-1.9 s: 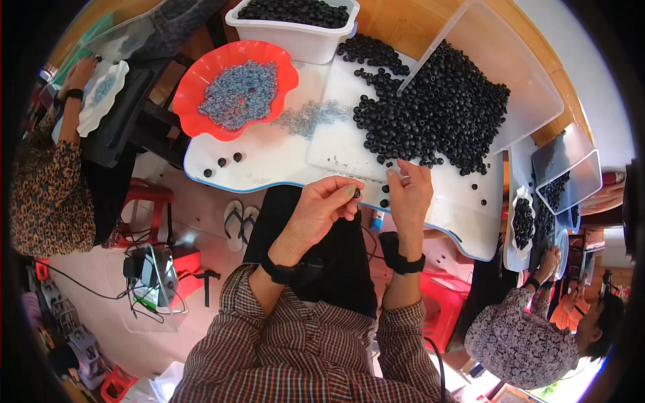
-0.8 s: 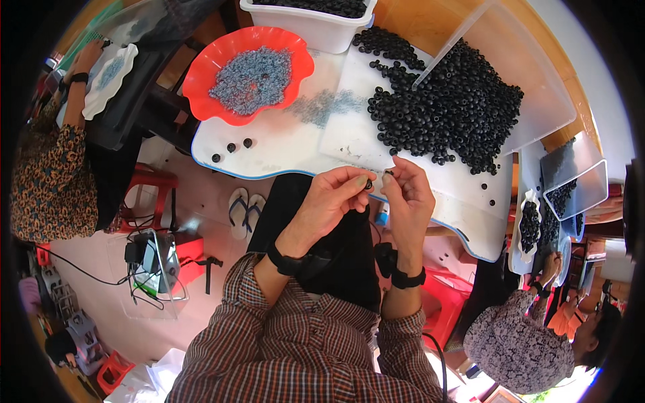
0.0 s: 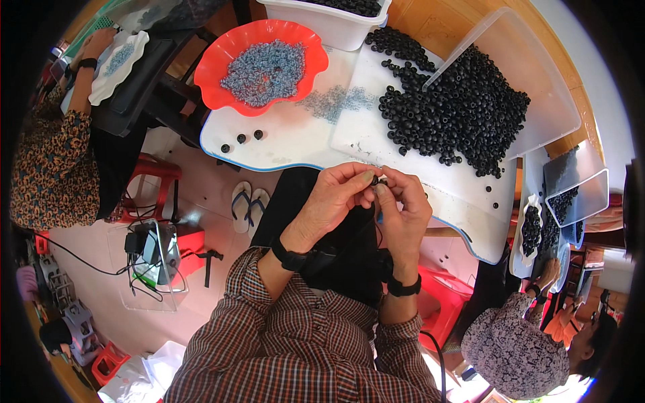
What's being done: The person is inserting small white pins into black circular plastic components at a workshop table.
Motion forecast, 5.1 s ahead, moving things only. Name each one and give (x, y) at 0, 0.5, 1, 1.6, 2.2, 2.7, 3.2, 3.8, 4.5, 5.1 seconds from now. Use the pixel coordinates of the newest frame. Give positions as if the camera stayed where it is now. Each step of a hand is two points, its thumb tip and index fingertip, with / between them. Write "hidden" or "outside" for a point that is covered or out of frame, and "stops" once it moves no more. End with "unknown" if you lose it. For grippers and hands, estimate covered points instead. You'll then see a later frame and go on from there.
black plastic wheel: (374, 180) (371, 176) (376, 178) (377, 179) (378, 179) (375, 181) hidden hidden (362, 179) (358, 178)
left hand: (367, 174)/(380, 172) (364, 168)/(377, 168) (366, 170)/(380, 171) (368, 170)/(382, 170) (370, 174)/(382, 170) (367, 176)/(377, 168) (366, 178)/(371, 169) (363, 178)/(370, 172) (351, 170)/(369, 170) (346, 166)/(365, 170)
right hand: (383, 187)/(384, 174) (397, 183)/(394, 174) (396, 186)/(397, 178) (386, 186)/(388, 179) (385, 185)/(388, 179) (380, 185)/(385, 181) (371, 188)/(377, 183) (370, 191)/(374, 180) (381, 191)/(380, 184) (384, 188)/(379, 182)

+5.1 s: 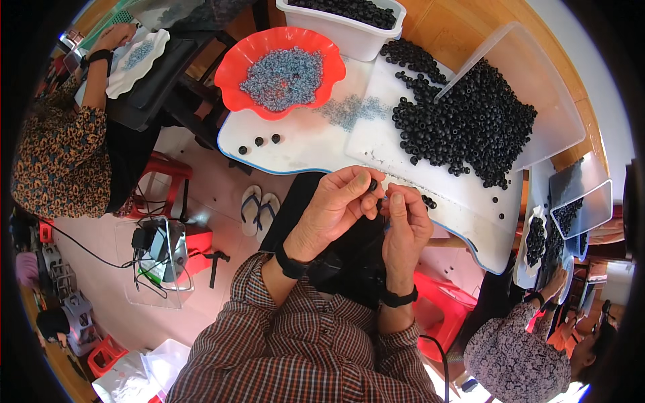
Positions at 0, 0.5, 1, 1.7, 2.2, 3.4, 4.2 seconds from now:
black plastic wheel: (372, 184) (389, 195) hidden hidden hidden hidden hidden
small black cap with pin: hidden hidden hidden hidden (411, 159) (402, 195) (395, 203)
left hand: (361, 172)/(379, 177) (388, 205)/(390, 189) (384, 149)/(385, 145) (386, 115)/(384, 116) (413, 167)/(405, 157) (397, 194)/(400, 193) (389, 196)/(391, 196)
right hand: (396, 195)/(391, 188) (402, 196)/(397, 195) (399, 201)/(395, 204) (404, 204)/(401, 205) (411, 207)/(412, 200) (402, 203)/(411, 198) (395, 209)/(404, 207)

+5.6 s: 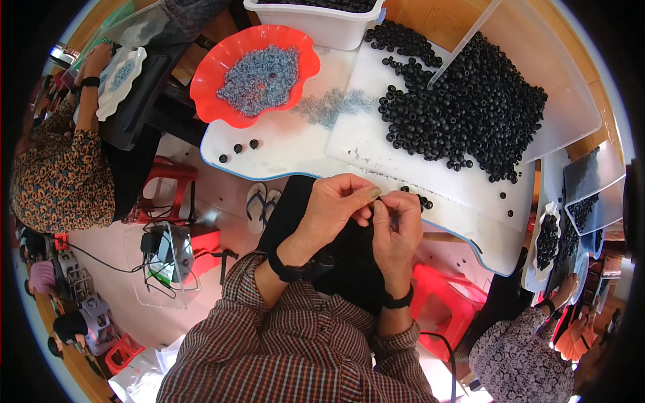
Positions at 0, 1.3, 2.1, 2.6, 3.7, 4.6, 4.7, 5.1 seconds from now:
small black cap with pin: (377, 198) hidden (401, 195) (376, 183) (358, 169) (355, 151) stops
left hand: (373, 189)/(376, 190) (376, 195)/(378, 195) (382, 184)/(382, 178) (368, 185)/(372, 180) (318, 138)/(312, 130) (333, 170)/(341, 171) (335, 174)/(342, 175) (345, 192)/(348, 185)
right hand: (378, 203)/(388, 201) (382, 203)/(379, 213) (397, 202)/(399, 200) (370, 194)/(376, 190) (363, 175)/(365, 167) (348, 175)/(349, 180) (348, 178)/(348, 184) (358, 188)/(353, 195)

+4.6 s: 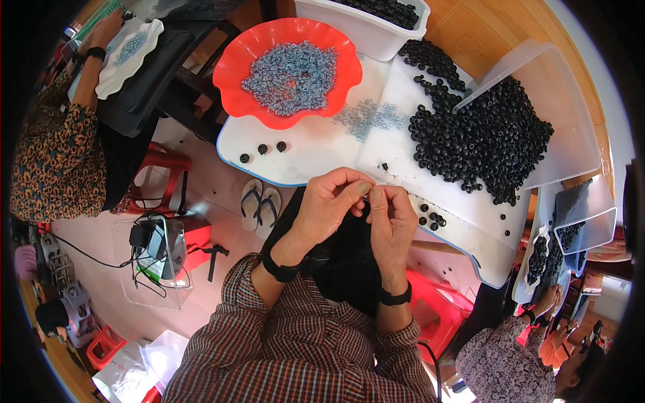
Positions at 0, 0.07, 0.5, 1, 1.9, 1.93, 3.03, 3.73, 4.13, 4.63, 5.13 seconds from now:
black plastic wheel: hidden (404, 193) (404, 193) (404, 193) (404, 193) (404, 193) hidden (401, 206) (397, 208) (374, 206) (361, 193)
left hand: (362, 184)/(369, 184) (364, 188)/(370, 188) (372, 206)/(375, 200) (379, 204)/(380, 202) (374, 188)/(372, 182) (374, 188)/(372, 181) (401, 204)/(407, 196) (391, 200)/(402, 196) (389, 202)/(399, 197) (368, 203)/(378, 199) (351, 187)/(365, 182)
right hand: (378, 190)/(376, 194) (377, 193)/(374, 198) (385, 203)/(377, 208) (391, 205)/(381, 209) (395, 208)/(393, 205) (396, 210)/(394, 206) (417, 221)/(416, 213) (409, 214)/(409, 210) (403, 214)/(404, 211) (386, 206)/(385, 204) (405, 184)/(407, 179)

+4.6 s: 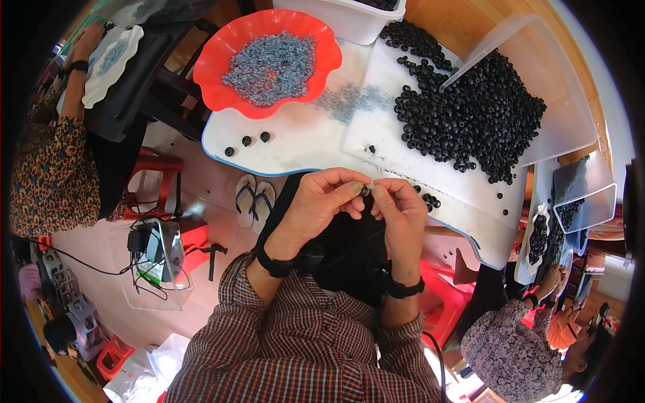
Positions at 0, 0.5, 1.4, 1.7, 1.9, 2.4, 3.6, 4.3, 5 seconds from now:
small black cap with pin: (372, 148) (372, 148) (383, 161) (387, 172) (386, 175) (379, 177) (375, 179) hidden hidden
black plastic wheel: (364, 190) (350, 178) (353, 177) (365, 175) (368, 175) (371, 176) (370, 179) (366, 179) (362, 178)
left hand: (358, 187)/(368, 183) (338, 172)/(353, 166) (342, 170)/(356, 166) (352, 169)/(367, 165) (356, 169)/(371, 165) (360, 169)/(373, 164) (359, 175)/(367, 166) (364, 181)/(369, 171) (350, 173)/(366, 165)
right hand: (377, 190)/(376, 187) (395, 167)/(397, 161) (386, 164)/(389, 155) (393, 176)/(390, 166) (390, 179)/(388, 171) (381, 183)/(381, 174) (376, 185)/(379, 175) (371, 190)/(375, 180) (384, 189)/(384, 181)

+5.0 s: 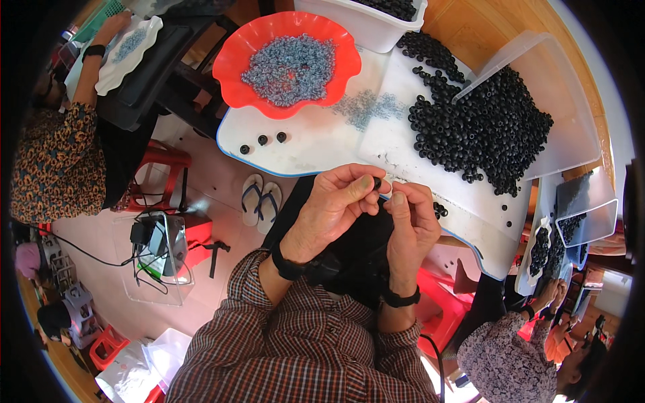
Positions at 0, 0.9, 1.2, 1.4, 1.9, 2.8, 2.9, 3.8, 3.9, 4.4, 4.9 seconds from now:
black plastic wheel: (376, 183) (388, 193) (390, 197) hidden hidden hidden hidden hidden hidden hidden hidden
left hand: (364, 178)/(380, 170) (390, 205)/(391, 187) (390, 206)/(396, 190) (389, 178)/(394, 171) (402, 2)/(401, 14) (350, 132)/(355, 122) (351, 129)/(354, 122) (369, 163)/(371, 157) (373, 168)/(375, 162) (361, 152)/(363, 149) (323, 146)/(324, 139)
right hand: (396, 195)/(396, 187) (400, 194)/(399, 192) (403, 196)/(399, 199) (404, 197)/(400, 199) (404, 199)/(400, 203) (393, 203)/(392, 205) (391, 201)/(391, 205) (392, 181)/(389, 172) (393, 176)/(389, 169) (402, 175)/(397, 171) (406, 182)/(405, 177)

